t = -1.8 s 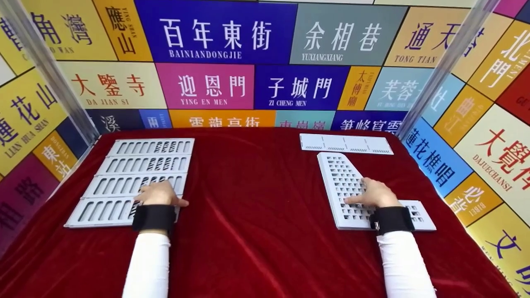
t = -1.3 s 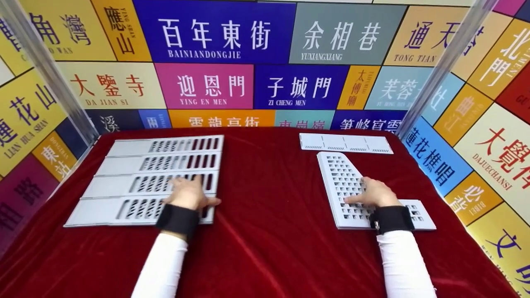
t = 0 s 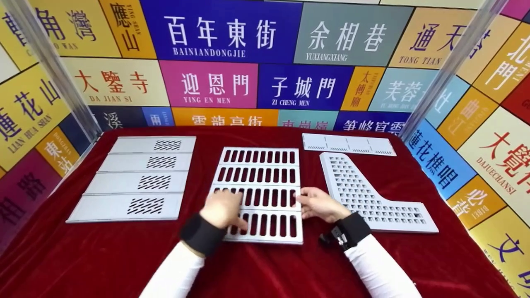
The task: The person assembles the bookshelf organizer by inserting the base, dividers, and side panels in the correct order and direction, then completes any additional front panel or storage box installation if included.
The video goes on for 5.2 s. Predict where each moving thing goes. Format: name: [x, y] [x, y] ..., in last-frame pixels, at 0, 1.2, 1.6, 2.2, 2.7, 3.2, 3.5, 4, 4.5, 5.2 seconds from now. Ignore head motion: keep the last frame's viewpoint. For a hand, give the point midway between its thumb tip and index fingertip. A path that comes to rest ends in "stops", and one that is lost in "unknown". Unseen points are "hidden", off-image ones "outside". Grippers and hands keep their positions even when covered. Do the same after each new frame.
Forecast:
gray L-shaped perforated divider: [359, 199] [359, 199] [359, 199] [356, 198] [351, 173] [325, 144] [329, 129] [321, 129] stops
left hand: [251, 211] [237, 216] [238, 208] [274, 223] [284, 211] [291, 206] stops
right hand: [299, 195] [309, 192] [362, 184] [378, 195] [369, 176] [348, 142] [350, 135] [343, 133] [342, 131] [341, 129]

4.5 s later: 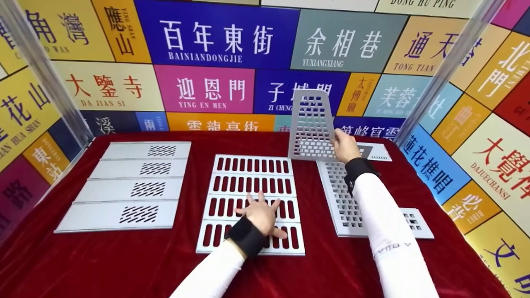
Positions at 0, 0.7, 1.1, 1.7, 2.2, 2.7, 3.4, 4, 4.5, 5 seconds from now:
gray L-shaped perforated divider: [317, 137] [316, 134] [316, 134] [316, 135] [302, 135] [297, 134] [252, 131] [242, 130] stops
gray L-shaped perforated divider: [346, 203] [346, 203] [346, 203] [346, 203] [346, 203] [346, 203] [346, 203] [346, 203] [342, 192] [344, 186]
right hand: [339, 137] [337, 134] [337, 134] [337, 134] [323, 134] [320, 129] [312, 135] [301, 146] [349, 190] [357, 182]

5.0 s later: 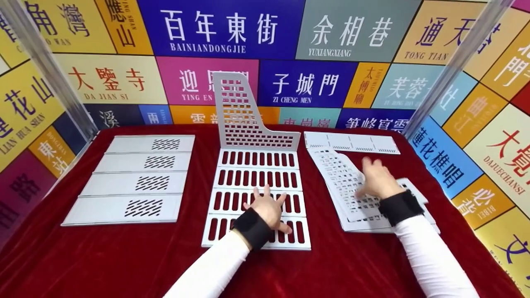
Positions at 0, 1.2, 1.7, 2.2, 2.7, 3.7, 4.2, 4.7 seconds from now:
gray L-shaped perforated divider: [353, 186] [345, 144] [329, 145] [320, 145] [326, 146] hidden hidden [245, 140]
right hand: [363, 176] [362, 146] [345, 143] [336, 141] [343, 143] unknown

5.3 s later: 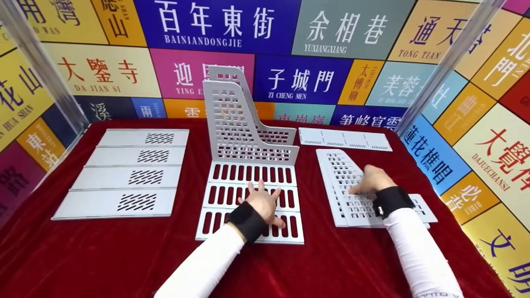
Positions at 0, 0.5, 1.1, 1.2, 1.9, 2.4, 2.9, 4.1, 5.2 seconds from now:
gray L-shaped perforated divider: [350, 191] [342, 180] [331, 157] [331, 157] [322, 159] [301, 161] [302, 158] [245, 157] [243, 154]
right hand: [360, 181] [351, 156] [346, 145] [347, 146] [337, 147] [321, 157] [360, 170] [313, 174] [308, 179]

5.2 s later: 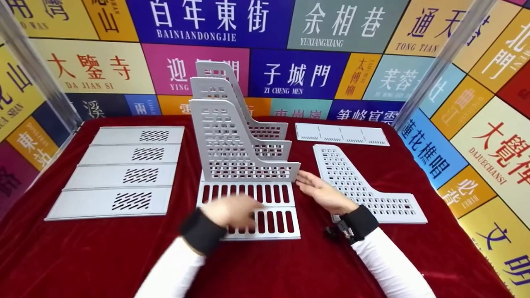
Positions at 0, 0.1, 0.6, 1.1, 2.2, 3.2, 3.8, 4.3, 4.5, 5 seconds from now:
gray L-shaped perforated divider: [353, 190] [353, 190] [353, 190] [353, 190] [353, 190] [347, 188] [345, 180] [342, 168] [342, 170] [344, 173]
left hand: [254, 209] [237, 203] [208, 184] [209, 182] [222, 170] [225, 199] [225, 200] [219, 196] stops
right hand: [305, 175] [304, 176] [304, 177] [303, 176] [307, 175] [362, 179] [360, 170] [355, 155] [356, 159] [357, 167]

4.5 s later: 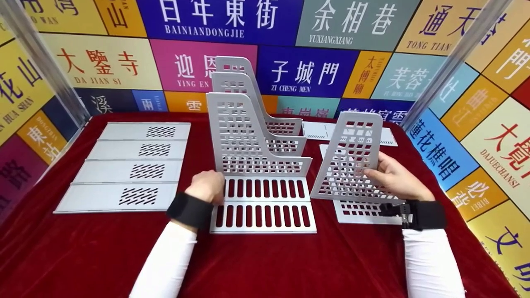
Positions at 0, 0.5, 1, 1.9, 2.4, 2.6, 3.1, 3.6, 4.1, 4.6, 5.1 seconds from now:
gray slotted base panel: [263, 180] [262, 179] [262, 179] [262, 179] [260, 180] [261, 179] [258, 180] [262, 207] [262, 207] [264, 190] [264, 191]
gray L-shaped perforated divider: [352, 170] [354, 173] [356, 173] [348, 177] [311, 176] [311, 175] [301, 173] [247, 171] [245, 175] [249, 157] [249, 159]
left hand: [223, 193] [222, 192] [222, 192] [223, 194] [224, 199] [225, 199] [219, 200] [222, 199] [224, 192] [228, 176] [229, 179]
right hand: [363, 159] [365, 167] [366, 169] [357, 174] [323, 171] [327, 171] [371, 193] unknown

